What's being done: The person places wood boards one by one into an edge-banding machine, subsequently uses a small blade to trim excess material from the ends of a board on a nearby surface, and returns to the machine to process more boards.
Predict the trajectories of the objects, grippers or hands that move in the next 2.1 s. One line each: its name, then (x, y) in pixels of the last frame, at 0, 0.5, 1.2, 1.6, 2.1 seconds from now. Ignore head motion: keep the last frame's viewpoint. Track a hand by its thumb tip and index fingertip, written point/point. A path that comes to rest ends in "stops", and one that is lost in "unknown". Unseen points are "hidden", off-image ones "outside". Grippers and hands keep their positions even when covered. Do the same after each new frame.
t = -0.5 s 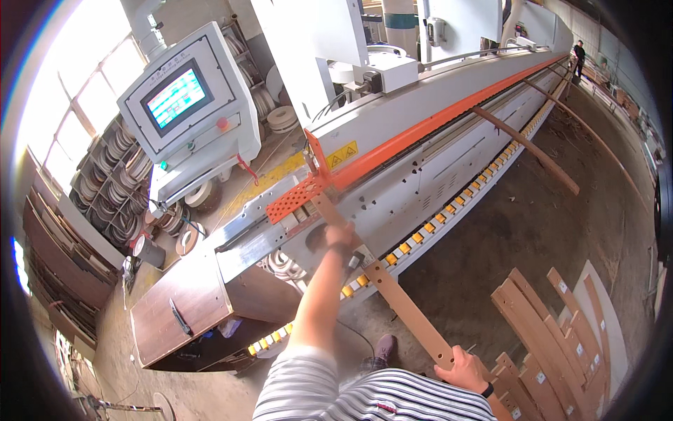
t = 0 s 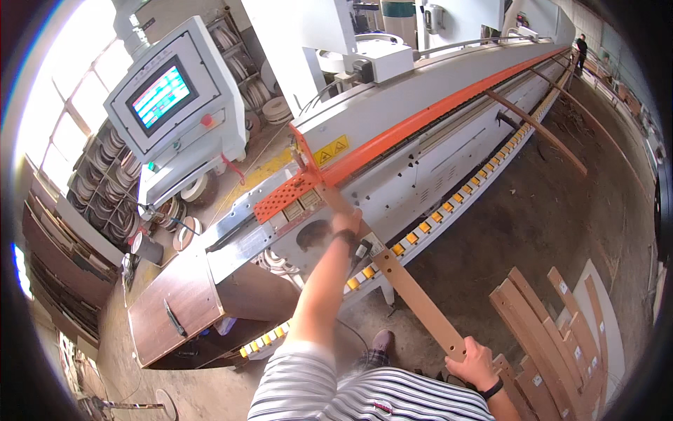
narrow wood board with drilled holes: (400, 278) (520, 213) stops
narrow wood board with drilled holes: hidden outside (543, 418) (439, 348) (392, 308)
left hand: (362, 206)/(348, 215) (370, 192)/(370, 190) (441, 349)/(436, 347) (324, 222)/(326, 229) (354, 217)/(337, 220)
right hand: (447, 357)/(464, 346) (485, 362)/(499, 352) (442, 372)/(456, 357) (472, 392)/(484, 383) (426, 368)/(445, 355)

